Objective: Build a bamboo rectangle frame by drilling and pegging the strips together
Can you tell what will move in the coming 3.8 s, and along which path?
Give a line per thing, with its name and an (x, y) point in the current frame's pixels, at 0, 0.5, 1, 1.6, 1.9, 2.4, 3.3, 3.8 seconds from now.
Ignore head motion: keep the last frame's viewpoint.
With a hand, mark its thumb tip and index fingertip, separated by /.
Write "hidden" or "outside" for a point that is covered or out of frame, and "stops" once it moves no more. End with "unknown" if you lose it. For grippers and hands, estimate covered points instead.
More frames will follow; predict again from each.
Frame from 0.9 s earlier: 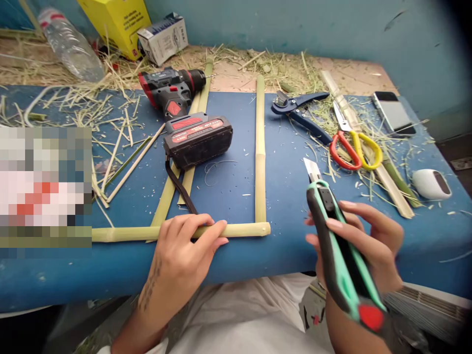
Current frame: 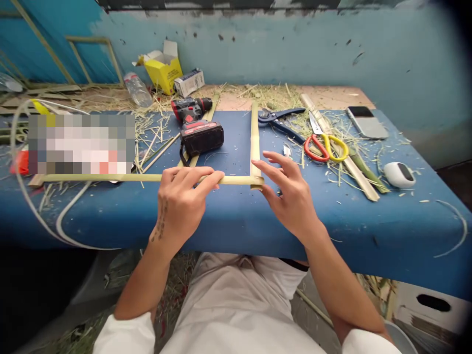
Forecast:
L-shaped pegged bamboo frame: (159, 178) (126, 149) (144, 160) (162, 179) (174, 184) (176, 193) stops
left hand: (209, 179)/(224, 174) (205, 149)/(226, 144) (201, 164)/(225, 159) (237, 191)/(251, 181) (239, 193)/(251, 184) (158, 163)/(143, 144) (93, 165)/(94, 158) unknown
right hand: (263, 180)/(253, 163) (280, 156)/(275, 138) (276, 174)/(276, 154) (261, 188)/(253, 178) (262, 191)/(254, 181) (271, 206)/(254, 194) (275, 198)/(261, 187) (271, 197)/(260, 187)

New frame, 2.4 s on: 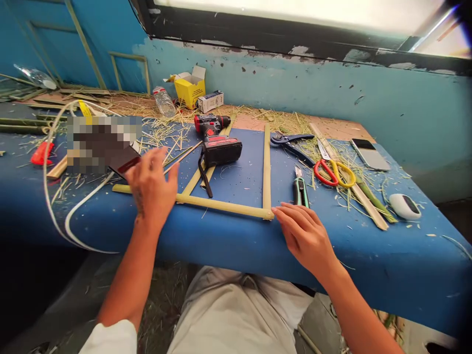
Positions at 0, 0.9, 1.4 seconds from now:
left hand: (183, 169)/(172, 151) (116, 164)/(118, 158) unknown
right hand: (286, 224)/(272, 209) (290, 216)/(280, 203) (286, 215)/(277, 203)

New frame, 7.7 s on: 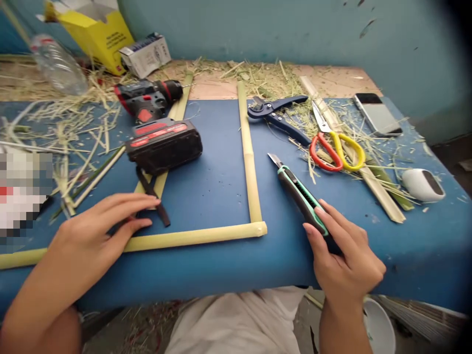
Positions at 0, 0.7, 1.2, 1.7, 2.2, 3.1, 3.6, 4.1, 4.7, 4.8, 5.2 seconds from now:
L-shaped pegged bamboo frame: (136, 244) (136, 244) (136, 244) (136, 244) (132, 244) (137, 261) (130, 263) (119, 295) (222, 247) (227, 241) (244, 228)
left hand: (140, 215)/(151, 200) (134, 212)/(140, 216) (121, 204)/(129, 207) (88, 178)/(65, 121) (176, 248)/(200, 236) (186, 268)/(204, 256) (187, 276)/(199, 256) (170, 298)/(189, 301) (279, 260)/(297, 247) (284, 257)/(301, 243) (298, 242)/(311, 231)
right hand: (305, 226)/(319, 210) (304, 226)/(316, 208) (304, 226)/(316, 210) (305, 228)/(313, 211) (264, 252)/(262, 230) (266, 268)/(265, 247) (245, 279)/(257, 234) (257, 284)/(258, 211) (383, 244)/(370, 197) (380, 237)/(366, 195) (373, 218)/(373, 200)

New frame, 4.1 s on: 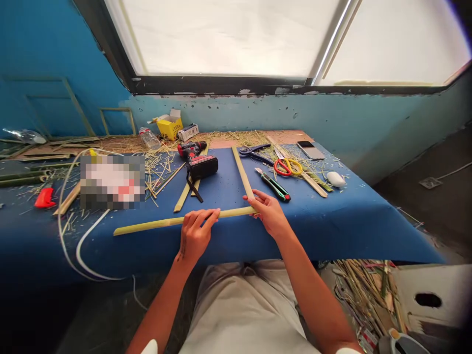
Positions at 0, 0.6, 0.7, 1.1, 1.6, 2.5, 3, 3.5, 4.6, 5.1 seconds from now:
green and black utility knife: (273, 185) (273, 185) (273, 185) (273, 185) (272, 181) (247, 171) stops
L-shaped pegged bamboo frame: (188, 219) (232, 202) (234, 202) (243, 202) (244, 201) (248, 203) stops
red and yellow handled scissors: (286, 165) (286, 165) (286, 165) (286, 165) (286, 165) (289, 162) (291, 159) (300, 142) (283, 127) (262, 142)
pale split bamboo strip: (299, 170) (299, 170) (299, 170) (299, 170) (299, 170) (299, 170) (299, 170) (289, 159) (272, 157) (272, 157)
left hand: (212, 218)/(221, 210) (259, 203)/(265, 197) (261, 203)/(268, 197) (270, 203)/(277, 199) (251, 205)/(258, 200) stops
right hand: (247, 197)/(248, 188) (293, 186)/(295, 177) (294, 186)/(296, 178) (303, 189)/(305, 184) (271, 191)/(276, 186) unknown

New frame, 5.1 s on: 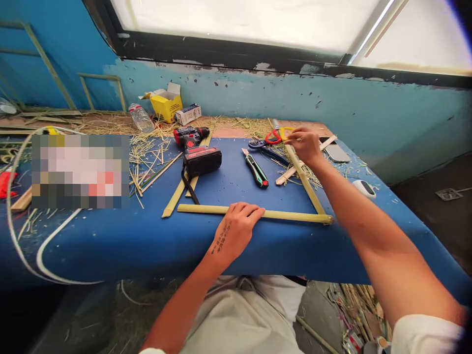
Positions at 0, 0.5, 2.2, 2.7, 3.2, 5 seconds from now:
red and black cordless drill: (197, 150) (197, 150) hidden (207, 128) (236, 110) hidden
red and yellow handled scissors: (280, 135) (264, 138) stops
long bamboo strip: (182, 184) (182, 184) (185, 171) (187, 170) (194, 165) (190, 177)
green bamboo strip: (311, 174) hidden (326, 171) stops
left hand: (254, 217)/(265, 211) (255, 217)/(266, 211) (184, 179)/(184, 169) (184, 190)/(177, 199) (191, 185)/(178, 199) (190, 193)/(179, 198)

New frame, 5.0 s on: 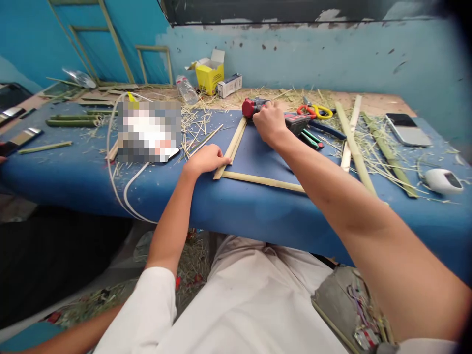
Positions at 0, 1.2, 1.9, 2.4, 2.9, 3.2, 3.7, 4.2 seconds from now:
long bamboo strip: (232, 146) (235, 143) (231, 142) (234, 131) (231, 130) (229, 130) (216, 130) (213, 136)
left hand: (230, 162)/(220, 165) (237, 158)/(228, 160) (229, 149)/(221, 154) (239, 151)/(232, 146) (233, 134)/(225, 130) (229, 133)/(222, 130) (222, 129)/(217, 125) (239, 147)/(229, 143)

